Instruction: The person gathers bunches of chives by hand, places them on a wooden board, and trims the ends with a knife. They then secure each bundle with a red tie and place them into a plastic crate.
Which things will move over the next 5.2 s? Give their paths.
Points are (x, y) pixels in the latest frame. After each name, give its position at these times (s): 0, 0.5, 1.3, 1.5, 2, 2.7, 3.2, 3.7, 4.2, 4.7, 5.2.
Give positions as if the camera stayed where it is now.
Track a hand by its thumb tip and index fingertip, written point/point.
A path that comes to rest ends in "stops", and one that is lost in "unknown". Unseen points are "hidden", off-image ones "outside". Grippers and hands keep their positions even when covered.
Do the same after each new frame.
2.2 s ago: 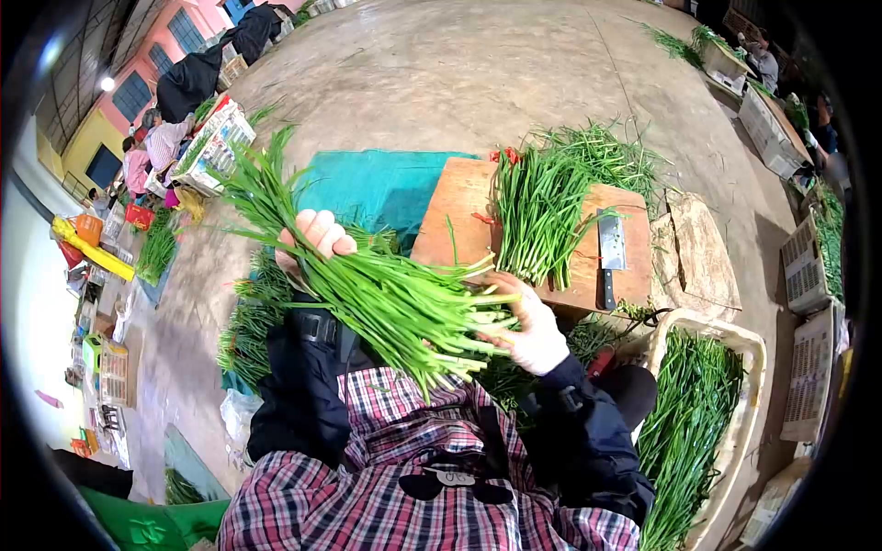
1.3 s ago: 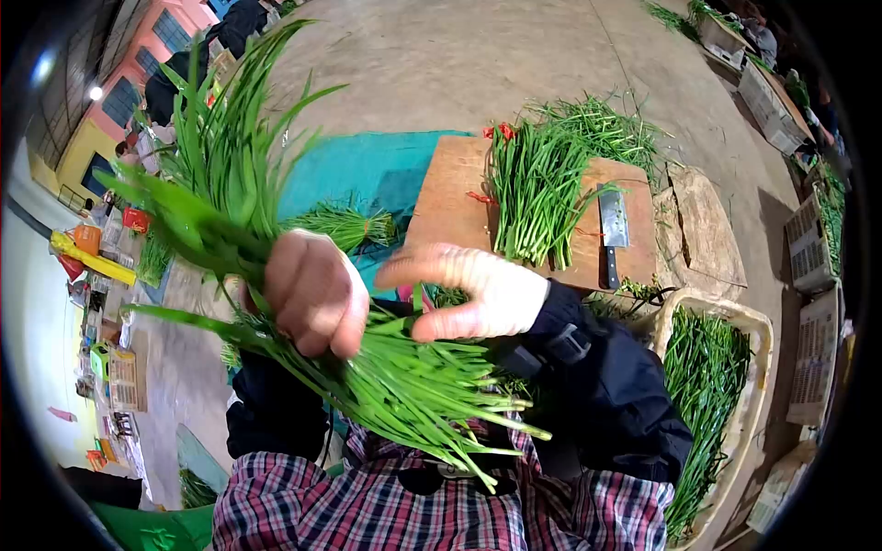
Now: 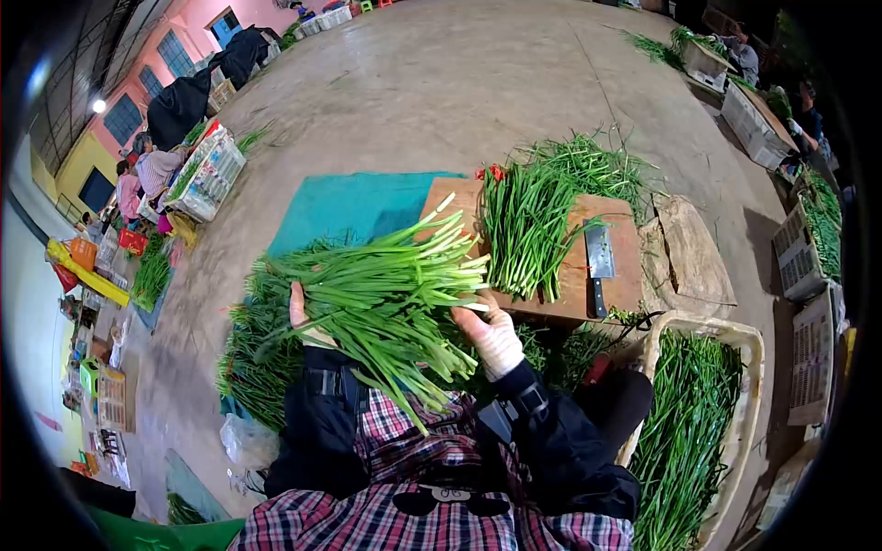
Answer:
left hand: (291, 283)/(316, 265) (289, 290)/(312, 274) (305, 279)/(329, 261) (301, 278)/(322, 262) (308, 268)/(332, 260) (302, 267)/(326, 256) (282, 257)/(306, 248) (289, 258)/(310, 257) (300, 249)/(323, 252) (291, 259)/(322, 261) (281, 267)/(300, 253)
right hand: (453, 313)/(454, 298) (522, 338)/(510, 337) (423, 489)/(418, 462) (467, 512)/(451, 484) (475, 319)/(476, 299) (465, 316)/(450, 314) (504, 399)/(507, 392) (463, 324)/(466, 301) (522, 394)/(522, 387) (479, 324)/(476, 312) (510, 371)/(514, 316)

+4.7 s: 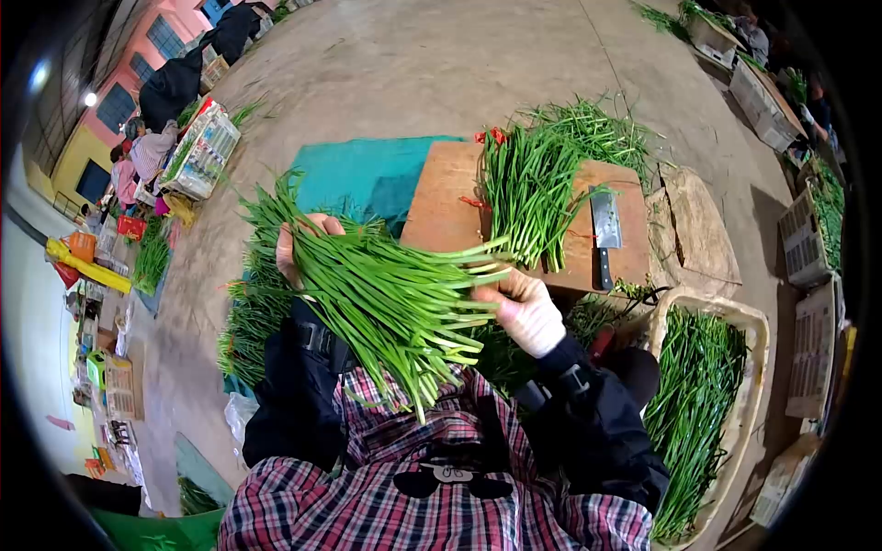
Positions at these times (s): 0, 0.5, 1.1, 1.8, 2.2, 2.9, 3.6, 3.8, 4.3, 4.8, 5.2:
bunch of green chives: (369, 282) (356, 265) (367, 267) (377, 269) (386, 268) (376, 271) (360, 269) (365, 269) (378, 279) (370, 254) (379, 237)
left hand: (276, 235)/(308, 236) (269, 243)/(287, 227) (279, 252)/(298, 237) (286, 255)/(306, 236) (300, 262)/(323, 238) (292, 260)/(310, 238) (284, 261)/(304, 241) (281, 260)/(302, 241) (279, 243)/(306, 226) (279, 209)/(312, 200) (297, 191)/(323, 190)
right hand: (479, 300)/(475, 286) (512, 350)/(517, 290) (470, 308)/(454, 300) (479, 318)/(464, 303) (467, 307)/(456, 302) (485, 310)/(478, 294) (484, 382)/(478, 379) (512, 324)/(515, 291) (482, 308)/(475, 284) (516, 381)/(521, 370) (472, 345)/(478, 294)

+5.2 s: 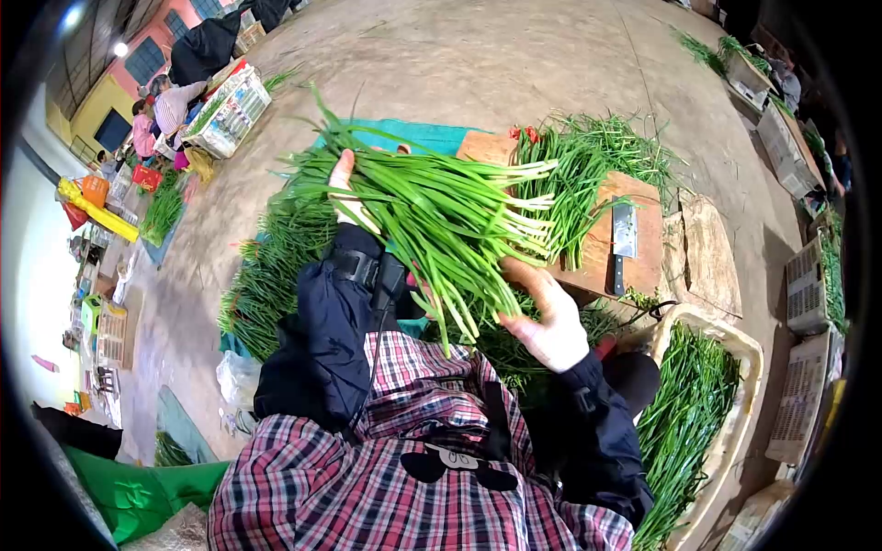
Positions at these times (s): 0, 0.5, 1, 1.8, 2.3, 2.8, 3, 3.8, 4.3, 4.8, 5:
bunch of green chives: (420, 204) (401, 188) (400, 202) (400, 204) (408, 205) (405, 208) (404, 217) (396, 216) (405, 221) (395, 215) (404, 215)
left hand: (347, 148)/(373, 150) (330, 151)/(359, 145) (329, 171)/(356, 161) (325, 183)/(350, 173) (332, 181)/(358, 172) (333, 177)/(354, 173) (337, 187)/(362, 181) (319, 187)/(346, 181) (321, 191)/(347, 185) (317, 179)/(344, 171) (324, 181)/(351, 174)
right hand: (502, 315)/(513, 268) (503, 345)/(529, 301) (498, 374)/(501, 362) (511, 335)/(511, 305) (515, 299)/(491, 303) (505, 287)/(499, 259) (484, 270)/(480, 256) (483, 317)/(503, 260) (480, 305)/(484, 283) (514, 333)/(517, 290) (456, 305)/(457, 258)

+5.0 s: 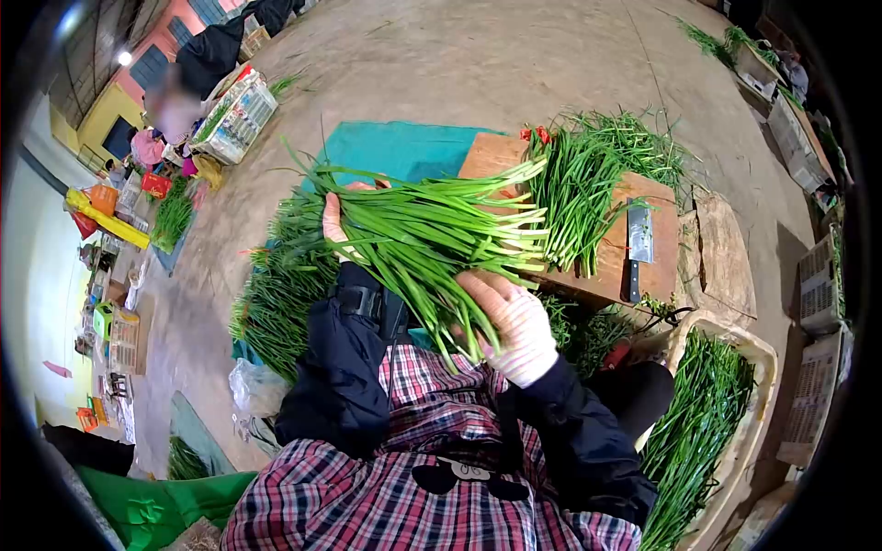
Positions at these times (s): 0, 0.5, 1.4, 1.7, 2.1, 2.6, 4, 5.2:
bunch of green chives: (411, 231) (408, 229) (402, 244) (409, 245) (402, 249) (417, 239) (588, 254) (391, 226)
left hand: (327, 195)/(355, 187) (318, 199)/(343, 187) (315, 199)/(340, 197) (316, 204)/(344, 196) (305, 229)/(332, 219) (345, 204)/(370, 194) (624, 258)/(612, 252) (369, 138)/(380, 143)
right hand: (466, 327)/(467, 279) (502, 416)/(503, 405) (531, 359)/(524, 356) (498, 336)/(503, 300) (549, 352)/(551, 336) (510, 336)/(511, 328) (586, 260)/(571, 245) (542, 370)/(546, 379)

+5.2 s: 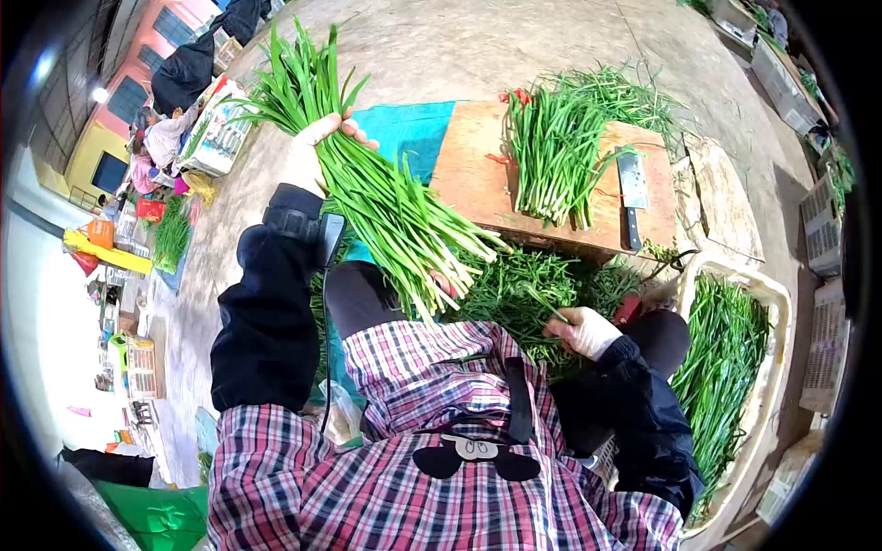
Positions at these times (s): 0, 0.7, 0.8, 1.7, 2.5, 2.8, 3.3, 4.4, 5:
bunch of green chives: (369, 196) (377, 195) (380, 194) (406, 199) (406, 205) (398, 196) (392, 196) (404, 199) (396, 192)
left hand: (335, 114)/(347, 116) (319, 136)/(337, 143) (322, 140)/(340, 146) (357, 146)/(370, 152) (335, 187)/(352, 186) (323, 193)/(338, 185) (311, 197)/(326, 186) (313, 202)/(328, 194) (309, 205)/(323, 191)
right hand: (546, 327)/(552, 336) (555, 252)/(549, 248) (549, 268)/(545, 261) (528, 264)/(527, 271) (488, 268)/(494, 258) (535, 330)/(534, 328) (509, 245)/(514, 240) (508, 359)/(507, 362) (474, 256)/(474, 232)

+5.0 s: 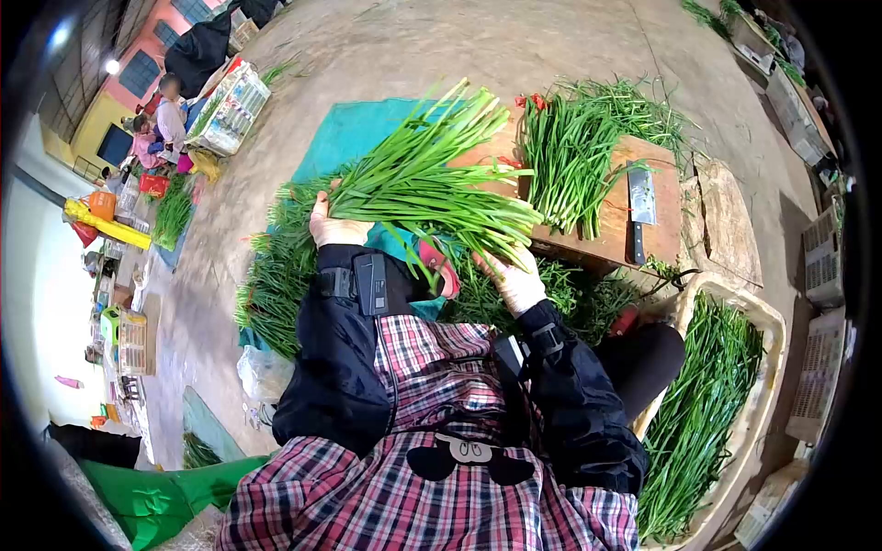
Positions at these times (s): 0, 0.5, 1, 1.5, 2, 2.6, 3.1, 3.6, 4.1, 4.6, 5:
bunch of green chives: (411, 187) (416, 185) (421, 194) (423, 191) (427, 190) (396, 219) (408, 227) (390, 216) (401, 218) (401, 218) (389, 214)
left hand: (320, 193)/(336, 180) (330, 192)/(347, 181) (340, 200)/(355, 183) (345, 186)/(359, 173) (340, 186)/(352, 172) (307, 168)/(323, 179) (321, 151)/(335, 153) (303, 146)/(317, 148) (345, 129)/(358, 138) (345, 127)/(360, 128) (324, 135)/(338, 131)
right hand: (483, 258)/(485, 234) (527, 305)/(520, 305) (485, 337)/(482, 351) (552, 285)/(543, 261) (508, 244)/(494, 240) (563, 338)/(567, 321) (527, 227)/(521, 219) (564, 314)/(572, 289) (542, 286)/(541, 263) (577, 316)/(570, 320) (562, 322)/(558, 289)

